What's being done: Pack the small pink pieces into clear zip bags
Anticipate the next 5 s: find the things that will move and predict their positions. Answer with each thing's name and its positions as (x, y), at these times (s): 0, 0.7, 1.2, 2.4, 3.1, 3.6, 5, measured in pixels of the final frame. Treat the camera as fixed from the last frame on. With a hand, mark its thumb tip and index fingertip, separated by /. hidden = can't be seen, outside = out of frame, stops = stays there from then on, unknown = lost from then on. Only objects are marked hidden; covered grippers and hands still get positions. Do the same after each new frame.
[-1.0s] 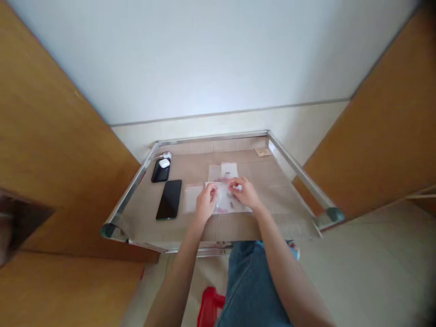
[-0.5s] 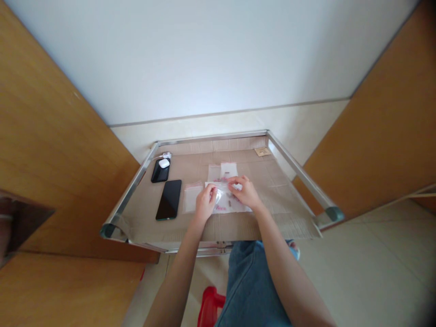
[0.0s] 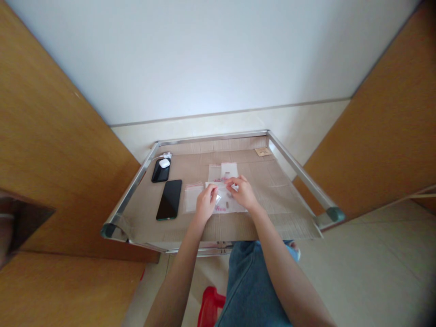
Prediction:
clear zip bag: (221, 197) (221, 198) (220, 199) (220, 198) (220, 198) (220, 198) (213, 170)
left hand: (216, 190)/(218, 192) (218, 191)/(220, 190) (218, 192)/(220, 191) (216, 190)/(218, 190) (218, 191)/(218, 191) (217, 191)/(219, 191) (208, 169)/(210, 170)
right hand: (229, 187)/(224, 185) (227, 187)/(222, 184) (223, 190)/(218, 182) (225, 188)/(219, 182) (227, 187)/(221, 181) (227, 188)/(222, 181) (240, 177)/(238, 172)

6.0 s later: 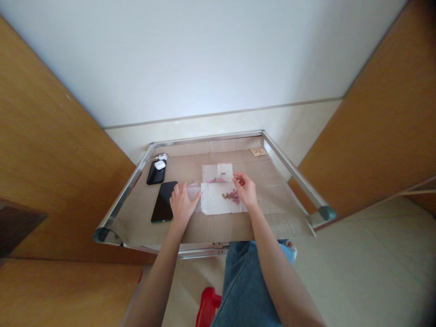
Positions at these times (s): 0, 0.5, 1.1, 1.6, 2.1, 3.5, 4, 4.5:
clear zip bag: (193, 197) (194, 196) (196, 198) (217, 194) (220, 193) stops
left hand: (198, 193)/(187, 183) (195, 193)/(186, 183) (191, 189)/(190, 177) (217, 184)/(214, 177) (229, 198)/(219, 179) (227, 196)/(222, 188) stops
right hand: (235, 179)/(232, 176) (234, 179)/(232, 176) (233, 179)/(231, 177) (221, 190)/(221, 192) (223, 186)/(223, 190) (235, 188)/(235, 189) (235, 189)/(235, 190) (231, 186)/(231, 188)

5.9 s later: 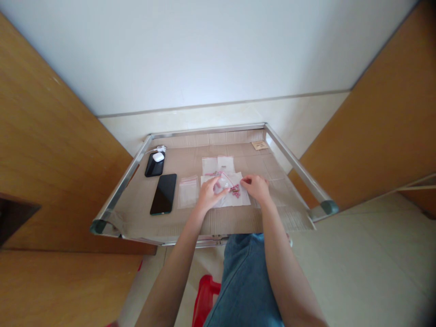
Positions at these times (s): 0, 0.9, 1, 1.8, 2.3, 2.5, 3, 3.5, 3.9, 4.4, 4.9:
left hand: (229, 189)/(223, 179) (229, 190)/(222, 178) (229, 190)/(222, 179) (223, 183)/(220, 178) (218, 180)/(219, 184) stops
right hand: (243, 181)/(242, 183) (233, 178)/(232, 181) (233, 179)/(232, 181) (236, 178)/(235, 178) (232, 180)/(230, 182) (232, 179)/(231, 181) (233, 179)/(232, 184) (239, 184)/(238, 184) (239, 183)/(238, 184) (232, 181)/(230, 182) (235, 181)/(232, 181)

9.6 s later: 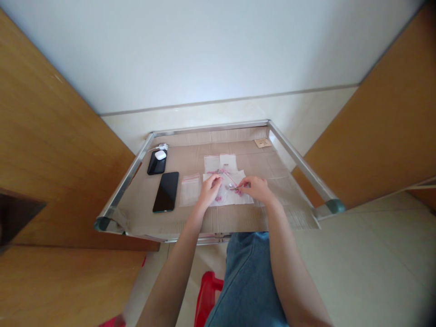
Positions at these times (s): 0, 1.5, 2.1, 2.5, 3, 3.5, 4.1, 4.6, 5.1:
right hand: (238, 188)/(240, 189) (237, 189)/(239, 189) (239, 189)/(240, 192) (242, 194)/(242, 196) (241, 191)/(242, 193) (240, 188)/(241, 190) (240, 187)/(241, 189) (237, 181)/(238, 184) (233, 178)/(233, 185)

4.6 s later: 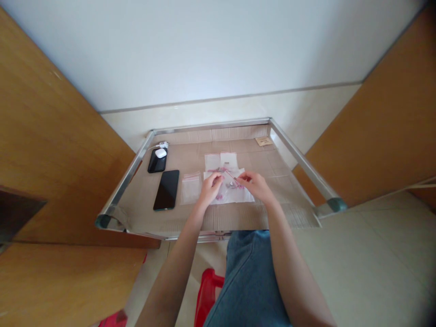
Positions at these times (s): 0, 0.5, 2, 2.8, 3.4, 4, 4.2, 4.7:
right hand: (238, 179)/(238, 182) (234, 177)/(234, 183) (228, 179)/(226, 172) stops

